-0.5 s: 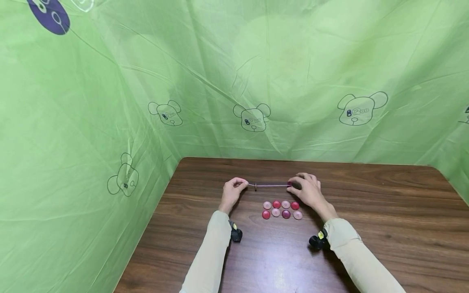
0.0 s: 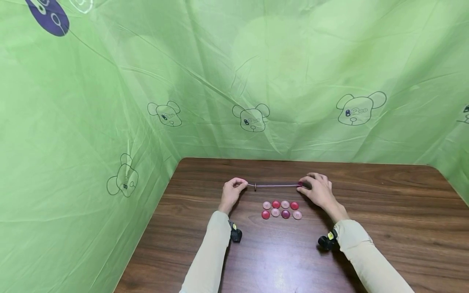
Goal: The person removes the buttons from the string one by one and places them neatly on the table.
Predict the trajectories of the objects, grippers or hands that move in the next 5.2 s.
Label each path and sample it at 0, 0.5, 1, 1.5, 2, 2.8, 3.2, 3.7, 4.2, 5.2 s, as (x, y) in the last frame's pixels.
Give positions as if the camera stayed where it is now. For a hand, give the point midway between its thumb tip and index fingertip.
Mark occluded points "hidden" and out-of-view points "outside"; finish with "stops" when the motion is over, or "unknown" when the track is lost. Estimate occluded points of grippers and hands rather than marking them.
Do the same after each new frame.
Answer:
dark magenta button: (300, 184) (309, 186) (316, 189) (322, 191) (322, 194) (305, 205) stops
thin lilac string: (277, 186) (280, 186) (283, 188) (284, 189) (283, 191) (282, 191) (281, 191) (274, 189) (297, 190) (297, 190)
right hand: (300, 186) (308, 187) (316, 191) (323, 192) (322, 196) (304, 206) (294, 199) (272, 191) (256, 188) (259, 188)

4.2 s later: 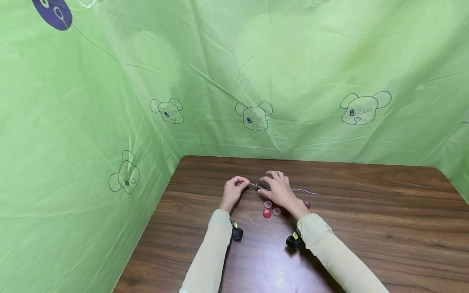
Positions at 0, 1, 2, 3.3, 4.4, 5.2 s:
dark brown button: (257, 186) (263, 185) (282, 186) (316, 190) (319, 201) (329, 201)
thin lilac string: (299, 190) (299, 190) (269, 186) (281, 187) stops
right hand: (258, 187) (261, 187) (281, 188) (314, 192) (321, 203) (331, 204)

